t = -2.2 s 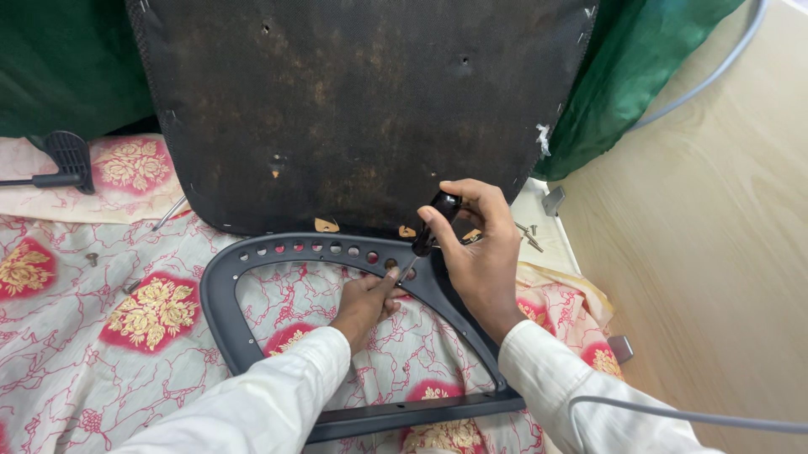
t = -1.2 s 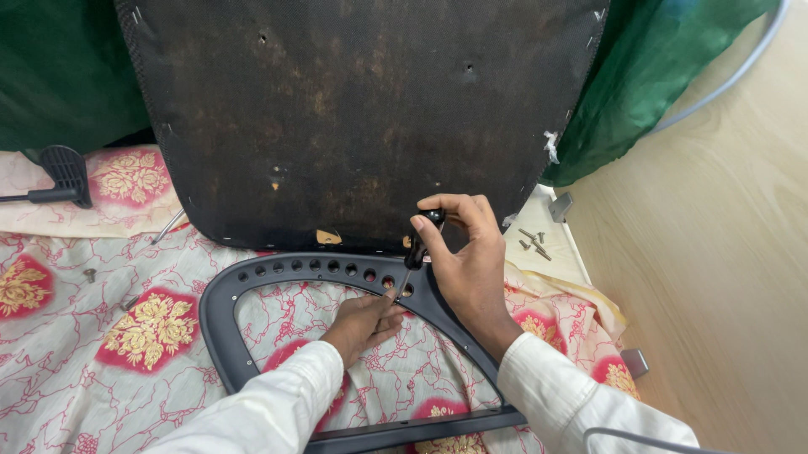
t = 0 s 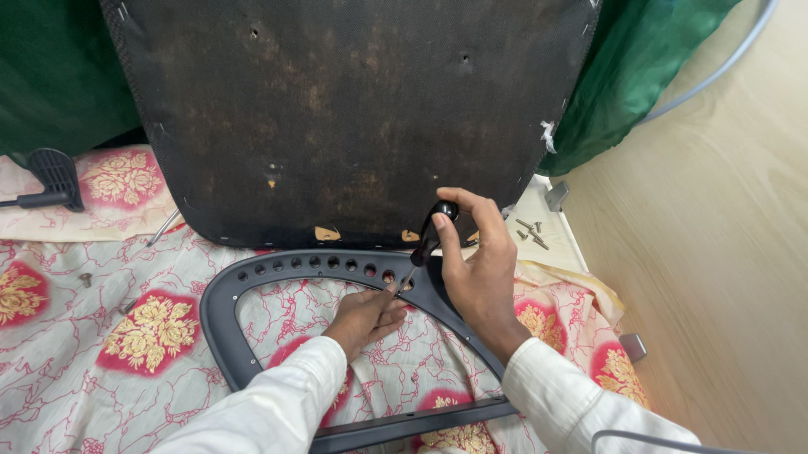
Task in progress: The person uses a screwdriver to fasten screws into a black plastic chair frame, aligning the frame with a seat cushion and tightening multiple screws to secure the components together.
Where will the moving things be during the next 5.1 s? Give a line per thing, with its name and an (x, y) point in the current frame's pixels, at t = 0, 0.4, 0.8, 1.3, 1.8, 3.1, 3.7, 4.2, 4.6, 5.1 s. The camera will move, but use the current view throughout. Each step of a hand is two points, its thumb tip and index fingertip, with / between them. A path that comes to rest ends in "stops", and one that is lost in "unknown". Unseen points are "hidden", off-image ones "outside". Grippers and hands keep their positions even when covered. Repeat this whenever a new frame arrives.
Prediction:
black-handled screwdriver: (427, 241) (432, 239) (422, 239) (408, 246) (400, 241) (403, 248) (411, 258) (438, 260) (459, 248) (454, 263)
right hand: (434, 220)/(443, 199) (437, 210)/(453, 199) (426, 215)/(436, 197) (419, 222)/(414, 204) (408, 214)/(405, 197) (408, 228)/(407, 205) (413, 240)/(420, 213) (433, 255)/(450, 234) (458, 234)/(482, 219) (460, 257)/(480, 241)

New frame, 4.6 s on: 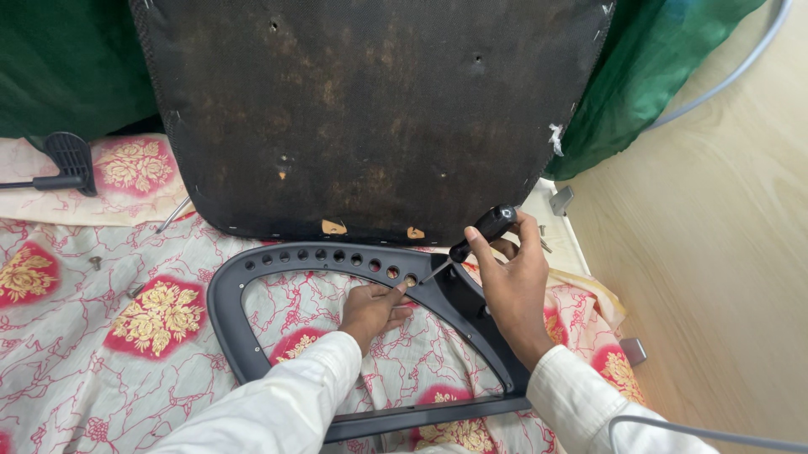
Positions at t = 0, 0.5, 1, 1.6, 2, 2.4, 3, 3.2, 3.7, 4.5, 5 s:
black-handled screwdriver: (470, 245) (465, 259) (467, 264) (468, 264) (471, 259) (470, 262) (464, 259) (464, 261) (474, 262) (476, 263) (467, 248)
right hand: (470, 231)/(494, 217) (471, 254)/(492, 238) (474, 258)/(492, 241) (470, 265)/(486, 241) (479, 240)/(495, 230) (482, 252)/(490, 237) (466, 236)/(477, 228) (463, 256)/(486, 232) (495, 269)/(482, 248) (511, 247)/(526, 233) (498, 237)/(502, 210)

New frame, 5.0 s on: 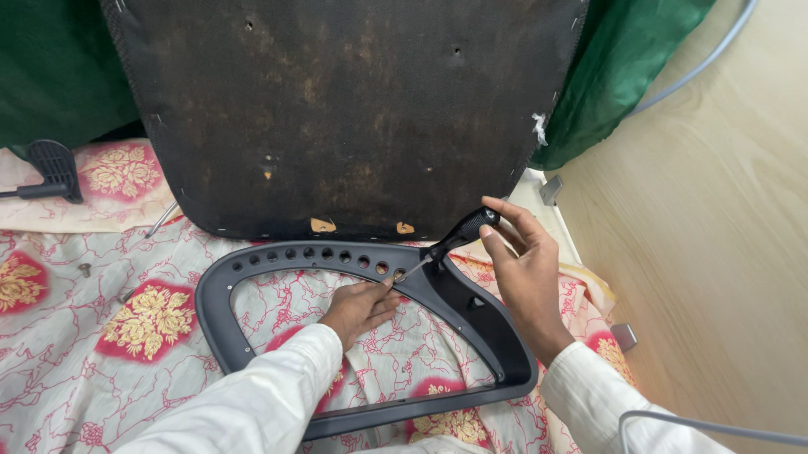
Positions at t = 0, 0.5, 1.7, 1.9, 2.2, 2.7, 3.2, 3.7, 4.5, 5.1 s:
black-handled screwdriver: (449, 242) (420, 236) (413, 244) (420, 240) (412, 246) (448, 250) (447, 249) (420, 252) (410, 242) (405, 233)
right hand: (480, 230)/(483, 202) (436, 211)/(443, 188) (415, 214)/(425, 207) (434, 209)/(440, 197) (429, 216)/(432, 202) (491, 224)/(491, 207) (483, 221)/(490, 209) (421, 212)/(434, 220) (409, 232)/(430, 203) (402, 223)/(418, 184)

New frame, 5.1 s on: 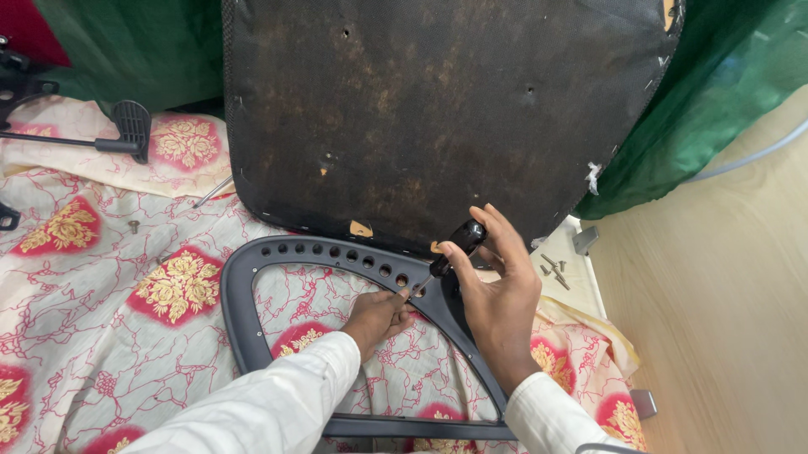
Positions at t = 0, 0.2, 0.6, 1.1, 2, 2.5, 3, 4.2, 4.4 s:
black-handled screwdriver: (449, 255) (453, 260) (462, 261) (462, 264) (480, 258) (471, 256) (461, 264) (480, 290) (474, 297)
right hand: (449, 245)/(473, 211) (464, 247)/(480, 221) (481, 244)/(492, 231) (492, 250)/(496, 230) (500, 241)/(512, 218) (487, 234)/(505, 212) (473, 235)/(494, 213) (479, 280)/(494, 266) (480, 288)/(494, 272)

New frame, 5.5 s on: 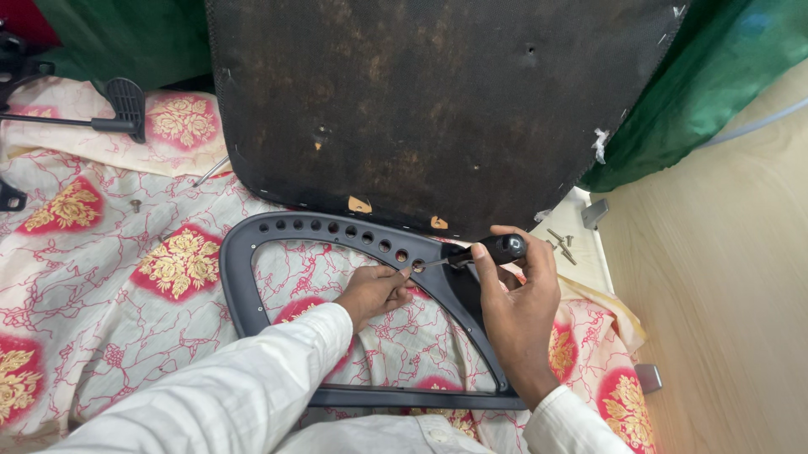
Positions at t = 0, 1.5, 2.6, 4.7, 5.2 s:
black-handled screwdriver: (470, 255) (417, 337) stops
black plastic chair armrest frame: (379, 248) (395, 258) stops
left hand: (409, 272)/(411, 285) (491, 302)/(488, 286) (423, 313)/(435, 254) unknown
right hand: (476, 250)/(493, 233) (516, 296)/(493, 294) (578, 265)/(573, 269) unknown

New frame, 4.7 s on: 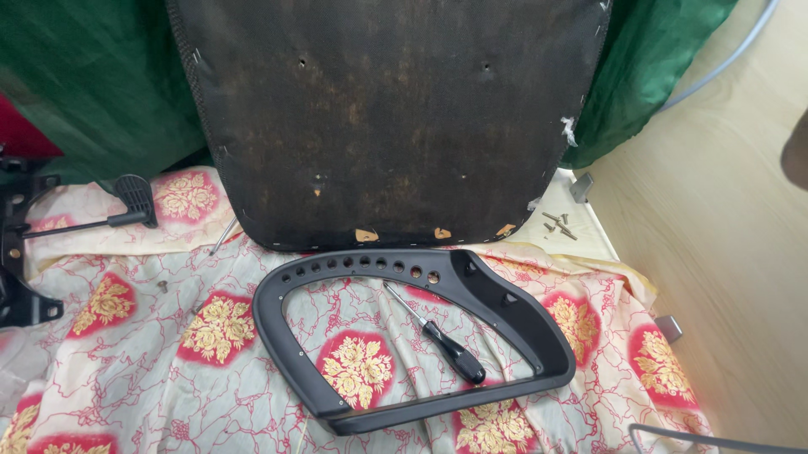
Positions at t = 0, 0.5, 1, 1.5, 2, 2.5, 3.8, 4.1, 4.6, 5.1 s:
black-handled screwdriver: (437, 335) (437, 335) (437, 335) (437, 335) (427, 335) (426, 296) (427, 341) (521, 347) (572, 335) (586, 323)
black plastic chair armrest frame: (394, 272) (394, 272) (394, 272) (397, 282) (398, 280) (401, 279) (404, 285) stops

